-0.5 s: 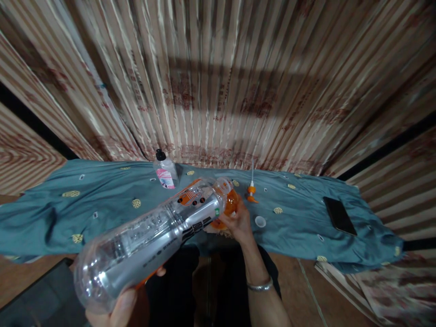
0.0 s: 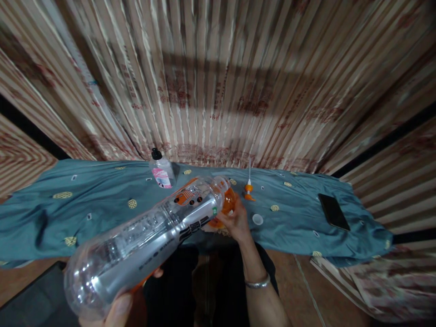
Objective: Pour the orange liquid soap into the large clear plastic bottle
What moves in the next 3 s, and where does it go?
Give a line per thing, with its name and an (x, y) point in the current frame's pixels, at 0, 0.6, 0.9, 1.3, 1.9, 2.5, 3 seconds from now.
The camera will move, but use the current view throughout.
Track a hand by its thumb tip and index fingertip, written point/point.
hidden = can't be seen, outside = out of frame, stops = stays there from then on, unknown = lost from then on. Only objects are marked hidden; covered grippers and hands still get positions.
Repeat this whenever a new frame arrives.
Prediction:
left hand: (132, 279)/(104, 240) (126, 279)/(108, 242) (144, 280)/(112, 246) (153, 266)/(126, 246) (154, 267)/(125, 242) (152, 268)/(128, 242) (150, 271)/(128, 255)

